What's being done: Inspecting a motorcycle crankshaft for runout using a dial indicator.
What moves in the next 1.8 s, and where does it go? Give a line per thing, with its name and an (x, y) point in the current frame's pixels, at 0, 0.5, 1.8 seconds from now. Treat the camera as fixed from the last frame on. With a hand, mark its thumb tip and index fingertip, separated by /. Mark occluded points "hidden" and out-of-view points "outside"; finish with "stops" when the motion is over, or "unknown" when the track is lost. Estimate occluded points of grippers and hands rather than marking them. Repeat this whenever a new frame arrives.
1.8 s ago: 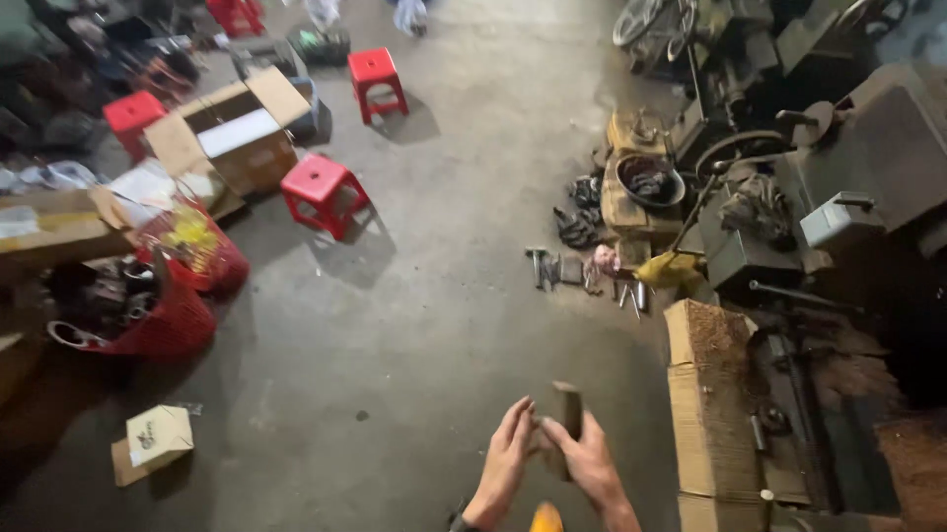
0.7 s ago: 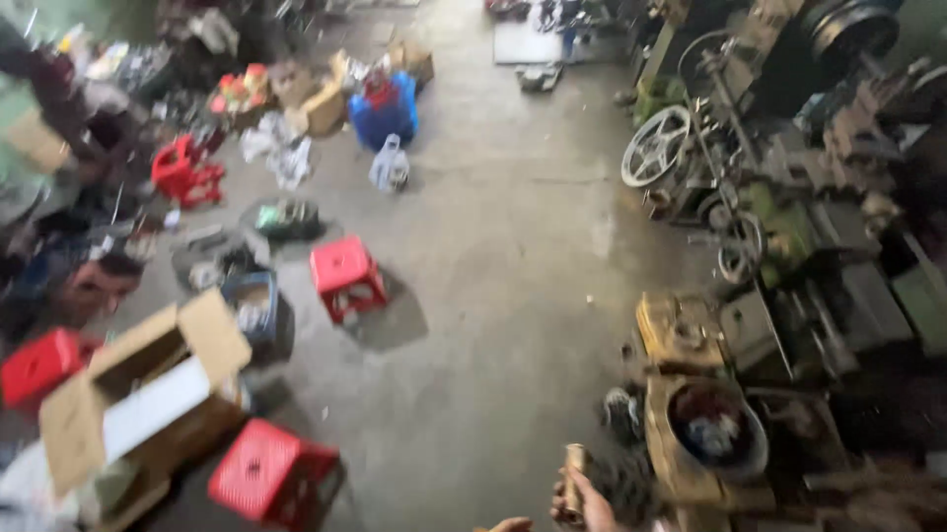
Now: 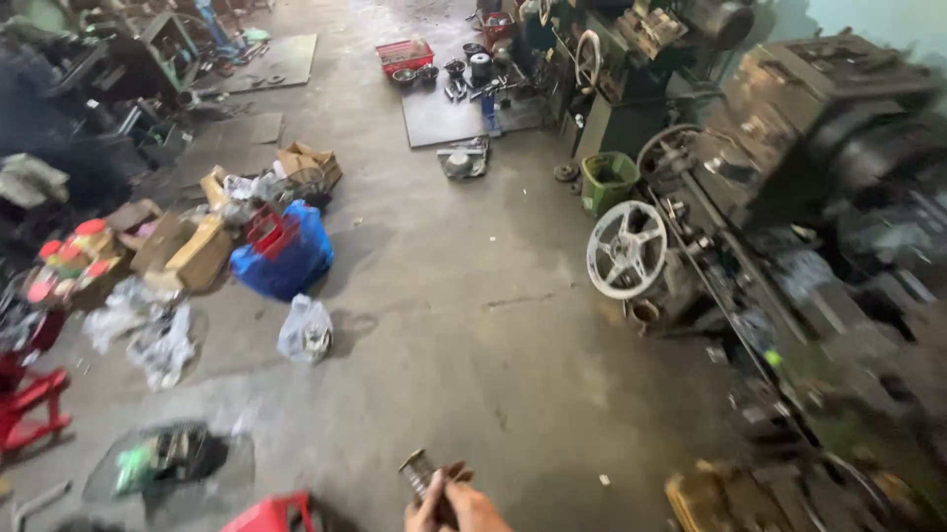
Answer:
rusty flanged metal tube: (426, 485) (434, 332) (424, 149)
left hand: (440, 474)/(456, 468) (442, 328)/(451, 328) (422, 138)/(427, 144)

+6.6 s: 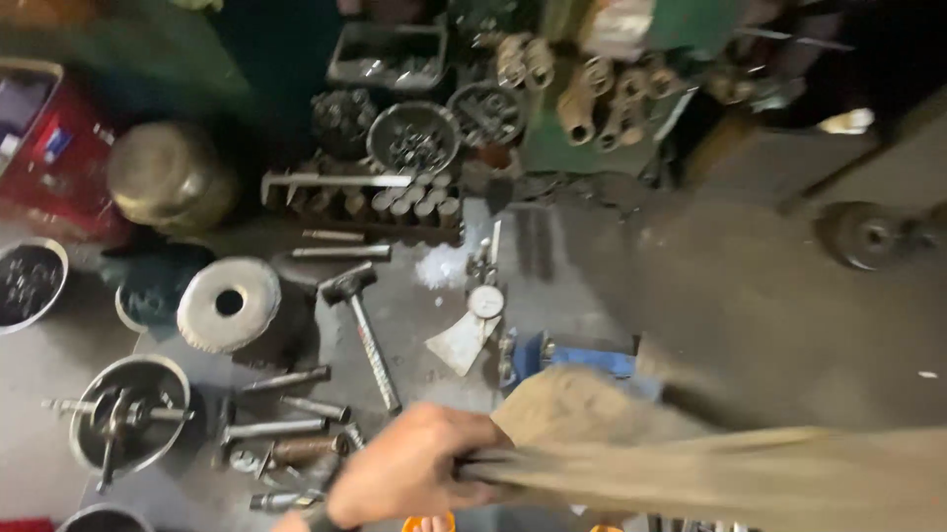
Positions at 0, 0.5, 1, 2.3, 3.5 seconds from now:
olive-grey cloth: (695, 470) (787, 423) (764, 505) (477, 417) outside
left hand: (493, 490)/(500, 457) (480, 395)/(525, 348) (510, 475)/(528, 441) (356, 389)/(351, 404) outside

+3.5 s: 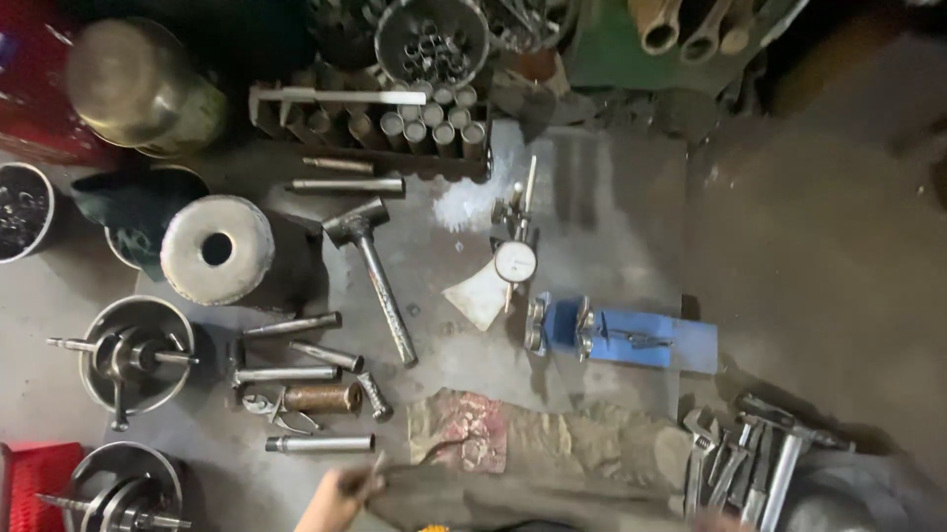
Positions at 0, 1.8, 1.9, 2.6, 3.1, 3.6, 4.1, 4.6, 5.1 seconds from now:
olive-grey cloth: (525, 498) (545, 469) (532, 465) (454, 490) (628, 452) stops
motorcycle crankshaft: (124, 355) (124, 355) (124, 355) (124, 355) (124, 355) (112, 385) (94, 439) (215, 406) (490, 332)
left hand: (386, 494)/(383, 496) (460, 490)/(468, 451) (473, 469)/(478, 438) (460, 448)/(453, 429) (69, 507)/(71, 504) (109, 443)/(56, 433) (60, 466)/(60, 453) unknown

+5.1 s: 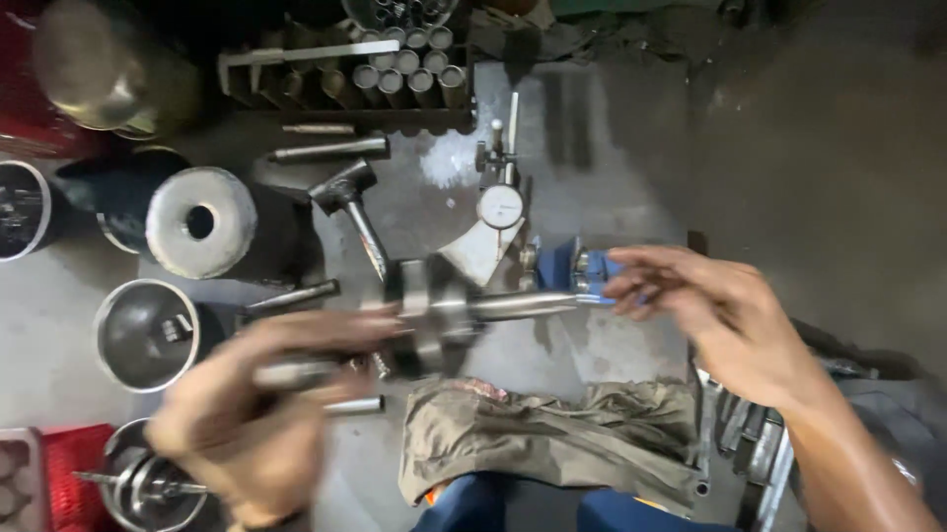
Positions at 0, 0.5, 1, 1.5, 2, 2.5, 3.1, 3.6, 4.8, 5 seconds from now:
motorcycle crankshaft: (429, 316) (593, 342) (586, 310) (572, 303) (563, 263) (559, 298) (572, 303) (569, 296) stops
left hand: (341, 351)/(318, 312) (657, 419)/(652, 377) (604, 353)/(627, 322) (592, 348)/(614, 325) (563, 388)/(590, 365) (521, 445)/(517, 420) (536, 324)/(531, 294) (534, 296)/(543, 286) stops
right hand: (651, 302)/(620, 264) (752, 375)/(710, 334) (672, 332)/(662, 315) (655, 329)/(648, 311) (774, 364)/(763, 353) (672, 502)/(681, 501) (617, 303)/(625, 289) (669, 292)/(685, 315) (651, 293)/(657, 287) (623, 298)/(630, 260)

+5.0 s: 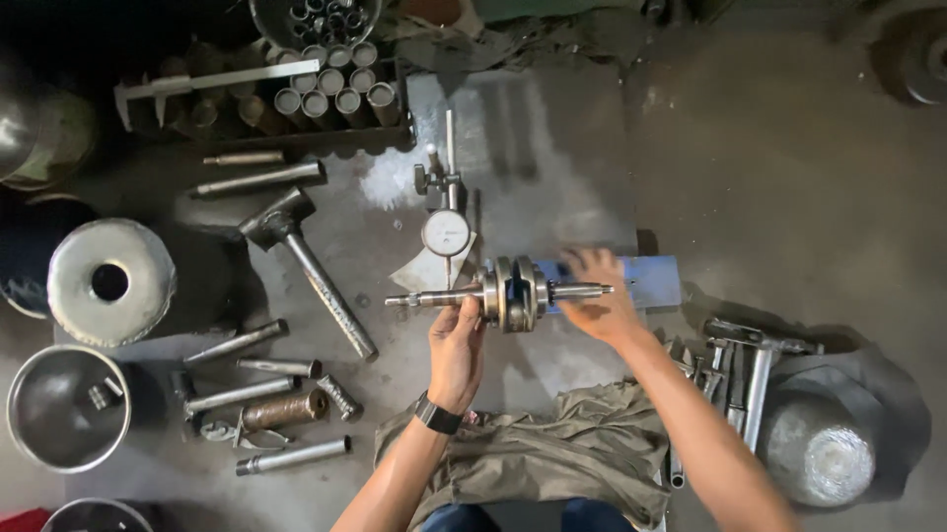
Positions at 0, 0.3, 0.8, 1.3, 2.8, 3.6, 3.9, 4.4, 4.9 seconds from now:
motorcycle crankshaft: (512, 294) (517, 293) (519, 297) (517, 300) (505, 295) (505, 283) (496, 287) (487, 286) (475, 282)
left hand: (467, 303)/(475, 290) (474, 301)/(480, 286) (475, 307)/(485, 295) (471, 309)/(479, 293) (459, 306)/(446, 274) (454, 294)/(443, 264) (451, 298)/(438, 269) (443, 299)/(432, 267) (427, 292)/(421, 263)
right hand: (559, 289)/(559, 251) (527, 310)/(527, 271) (535, 304)/(533, 275) (530, 312)/(529, 275) (566, 298)/(563, 287) (573, 275)/(566, 281) (554, 282)/(553, 285) (551, 274)/(547, 288) (542, 266)/(539, 286)

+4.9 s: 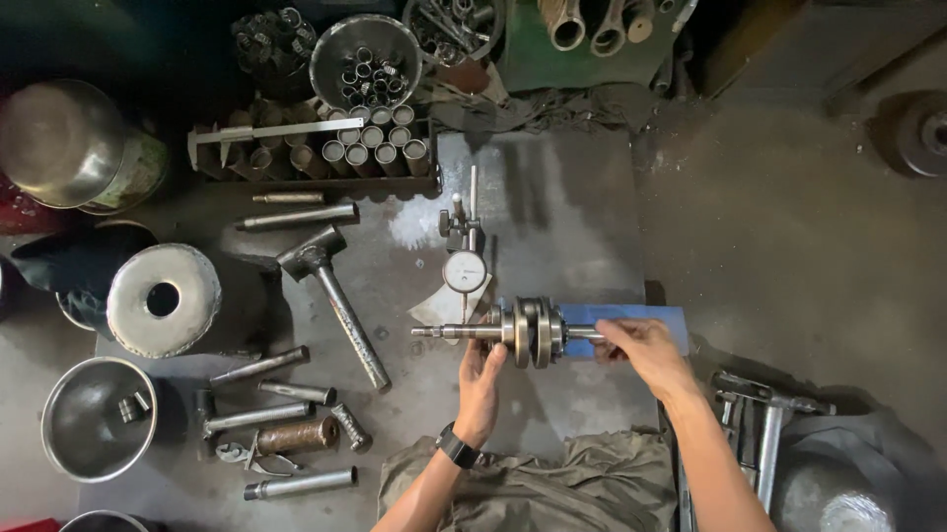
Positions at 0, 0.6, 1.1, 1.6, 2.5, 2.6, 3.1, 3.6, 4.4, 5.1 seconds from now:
motorcycle crankshaft: (531, 332) (530, 325) (534, 319) (535, 321) (504, 323) (506, 324) (512, 331) (525, 359) (539, 380) (544, 385)
dial indicator on stand: (465, 269) (465, 269) (465, 269) (465, 269) (465, 269) (465, 269) (465, 269) (445, 302) (429, 305) (436, 304)
left hand: (500, 347)/(487, 315) (497, 343)/(485, 311) (474, 339)/(480, 316) (479, 342)/(482, 314) (474, 349)/(465, 320) (474, 350)/(463, 323) (454, 366)/(446, 338) (427, 300)/(416, 293) (439, 266)/(453, 274) (445, 262)/(450, 283)
right hand: (603, 324)/(598, 341) (600, 320)/(593, 333) (612, 336)/(617, 295) (590, 323)/(587, 304) (606, 331)/(602, 301) (600, 338)/(594, 299) (588, 337)/(599, 329) (623, 328)/(618, 333) (622, 336)/(611, 341) (619, 364)/(613, 358)

